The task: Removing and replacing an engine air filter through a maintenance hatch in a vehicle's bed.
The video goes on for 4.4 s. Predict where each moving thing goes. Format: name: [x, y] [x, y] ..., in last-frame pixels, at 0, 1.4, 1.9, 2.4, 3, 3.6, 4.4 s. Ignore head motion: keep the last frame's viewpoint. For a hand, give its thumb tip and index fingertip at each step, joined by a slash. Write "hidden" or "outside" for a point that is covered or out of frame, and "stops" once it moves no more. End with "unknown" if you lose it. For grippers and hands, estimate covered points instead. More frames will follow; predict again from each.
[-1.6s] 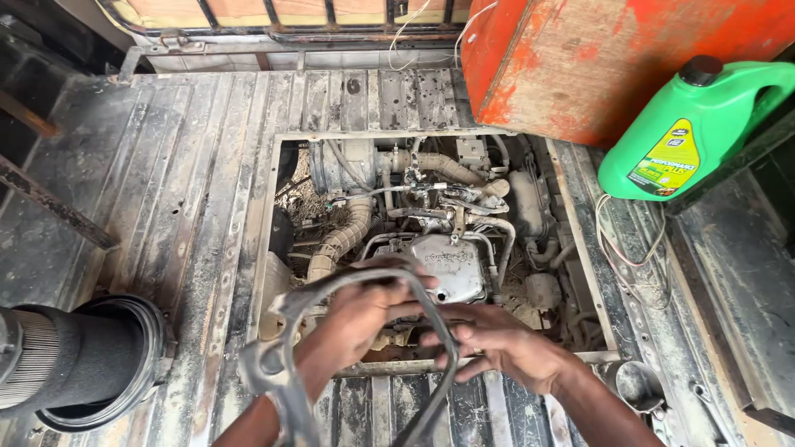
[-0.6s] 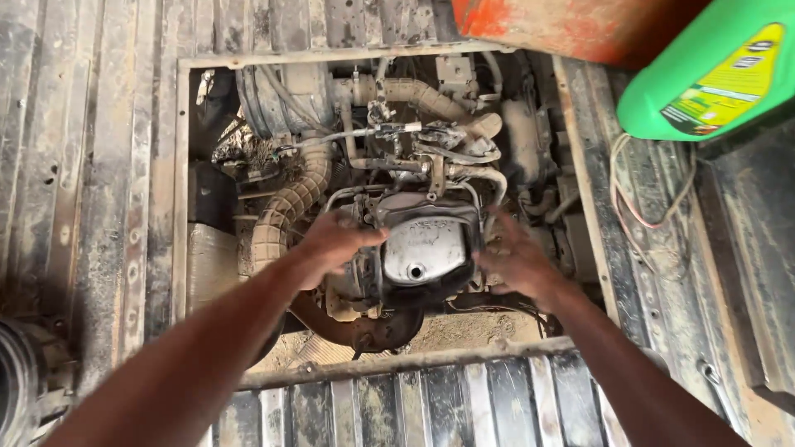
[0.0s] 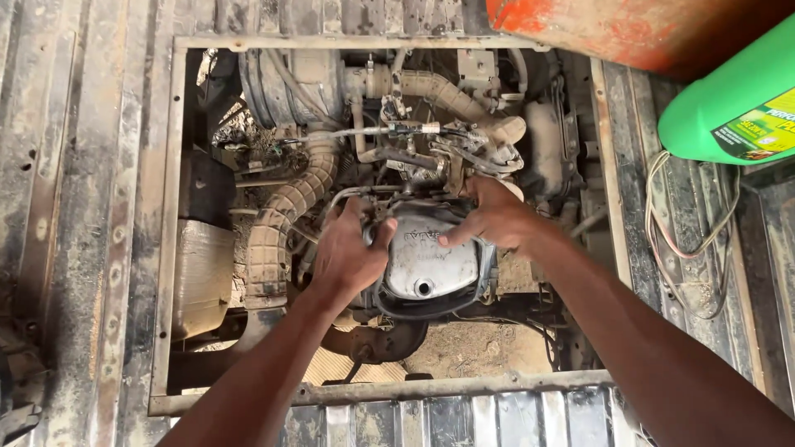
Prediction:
black rubber gasket ring: [429, 308] [433, 307] [433, 301] [435, 297] [431, 297] [436, 284] [436, 284]
left hand: [394, 228]/[370, 216] [410, 329]/[373, 224] [426, 317]/[369, 220] [426, 305]/[370, 223] [416, 329]/[363, 232] [422, 280]/[418, 241] [409, 280]/[413, 234]
right hand: [442, 237]/[464, 198] [478, 300]/[489, 224] [474, 286]/[487, 260] [476, 284]/[491, 260] [469, 300]/[511, 225] [667, 381]/[666, 349] [746, 270]/[754, 257]

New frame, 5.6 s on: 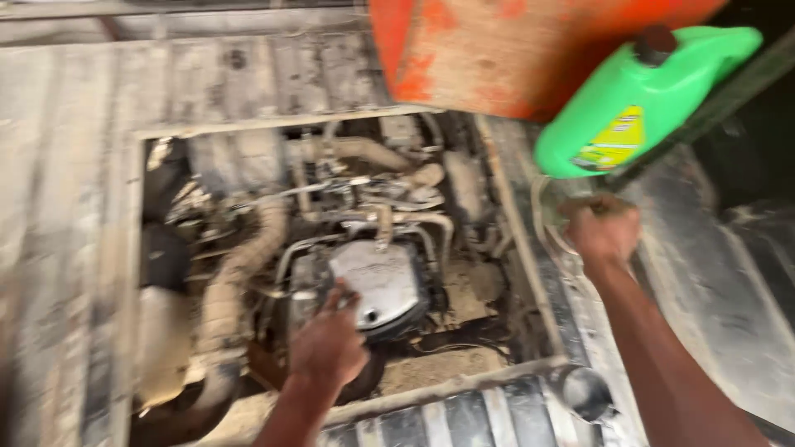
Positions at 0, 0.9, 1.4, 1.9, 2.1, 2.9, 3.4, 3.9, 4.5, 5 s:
left hand: [358, 347]/[352, 292] [362, 238]/[351, 227] [362, 242]/[349, 224] [350, 248]/[344, 215] [353, 245]/[346, 217] [353, 249]/[348, 224] [360, 248]/[350, 224] stops
right hand: [565, 208]/[575, 207] [402, 267]/[409, 259] [400, 248]/[387, 242] [390, 243]/[384, 241] [396, 248]/[393, 251] [402, 252]/[393, 249] [392, 238]/[381, 227] [384, 251]/[379, 237] [377, 241]/[377, 239] [379, 249]/[378, 239]

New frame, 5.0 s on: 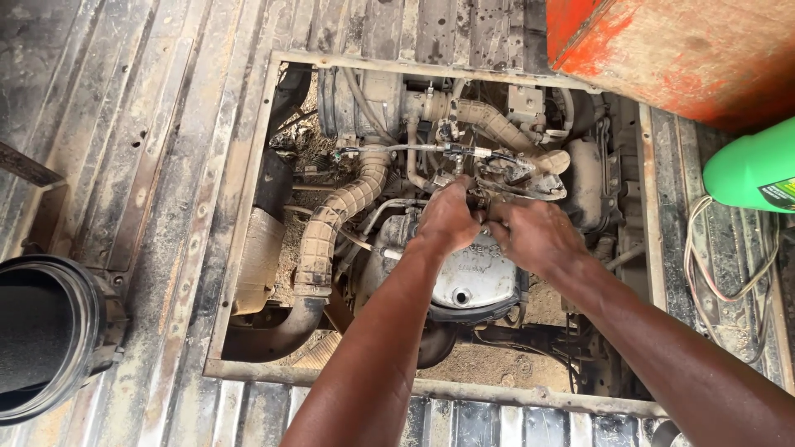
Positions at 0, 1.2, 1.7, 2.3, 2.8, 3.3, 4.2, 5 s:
silver ring spanner: hidden outside outside [748, 398] [571, 271] [599, 261] [594, 268] [588, 265]
left hand: [476, 221]/[471, 190] [500, 265]/[511, 223] [473, 256]/[470, 243] [484, 268]/[480, 257] [512, 217]/[516, 205] [515, 207]/[508, 195] [512, 221]/[533, 193] [510, 214]/[533, 198]
right hand: [497, 229]/[496, 218] outside outside [745, 433]/[722, 423] [581, 242]/[557, 251] [601, 273]/[577, 283] [629, 255]/[573, 271] [605, 254]/[566, 270]

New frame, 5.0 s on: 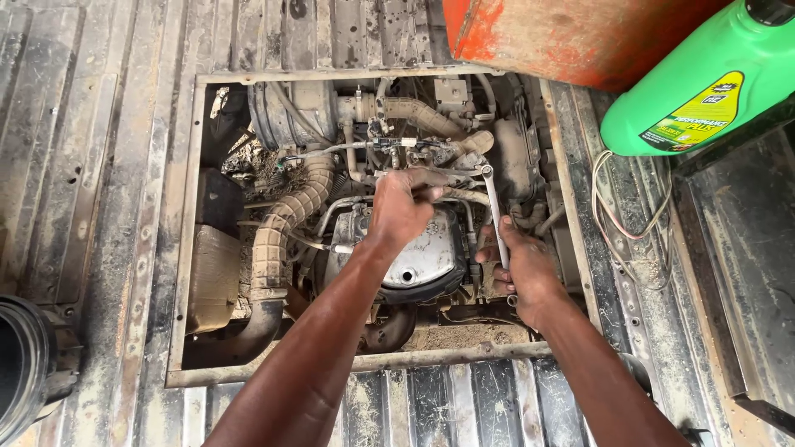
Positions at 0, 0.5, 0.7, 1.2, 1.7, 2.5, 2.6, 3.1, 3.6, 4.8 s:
silver ring spanner: [498, 231] [497, 231] [497, 231] [492, 226] [474, 195] [466, 184] [467, 188] [453, 193] [459, 190] [460, 191]
left hand: [429, 198]/[445, 180] [432, 192]/[441, 182] [428, 198]/[442, 181] [425, 210]/[440, 188] [422, 209]/[432, 187] [412, 219]/[413, 194] [413, 219]/[411, 193] [418, 217]/[412, 203] [413, 214]/[411, 202] [413, 209]/[424, 201]
right hand: [508, 218]/[481, 238] [499, 216]/[478, 237] [497, 216]/[476, 237] [487, 213]/[473, 229] [439, 199]/[449, 194] [439, 177]/[446, 183] [433, 174]/[440, 180] [434, 178]/[435, 181] [442, 193]/[441, 201] [437, 198]/[445, 205]

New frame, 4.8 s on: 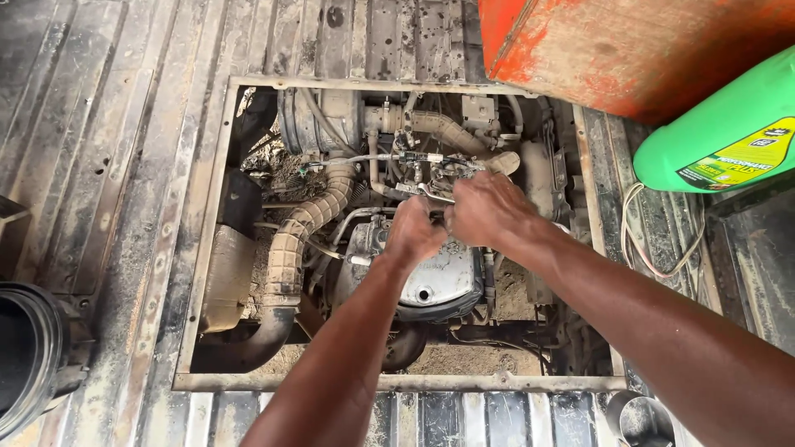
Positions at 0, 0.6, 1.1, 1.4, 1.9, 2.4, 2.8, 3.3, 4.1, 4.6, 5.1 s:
silver ring spanner: [491, 209] [492, 222] [487, 220] [493, 206] [495, 198] [505, 203] [481, 219] [494, 222] [493, 164] [512, 168] [529, 214]
right hand: [467, 213]/[474, 221] [468, 212]/[468, 220] [461, 210]/[471, 217] [474, 202]/[466, 183] [482, 206]/[484, 216] [480, 214]/[481, 215] [464, 212]/[467, 217] [468, 210]/[470, 219] [477, 172]/[486, 195] [467, 196]/[477, 206] [465, 210]/[481, 224]

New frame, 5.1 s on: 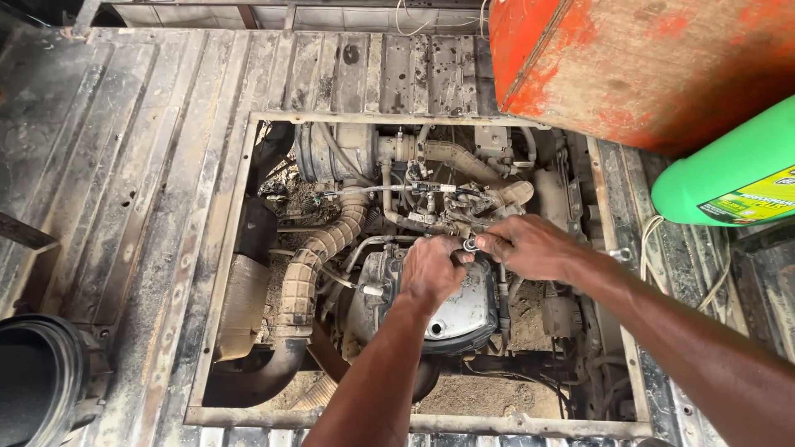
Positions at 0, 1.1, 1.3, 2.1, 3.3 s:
silver ring spanner: [544, 250] [539, 264] [535, 265] [529, 267] hidden
left hand: [459, 269]/[457, 246] [461, 257]/[453, 253] [454, 260]/[452, 242] [467, 261]/[457, 255] outside
right hand: [477, 245]/[494, 258] [485, 241]/[495, 263] [517, 260]/[528, 279] [513, 263]/[525, 282] outside

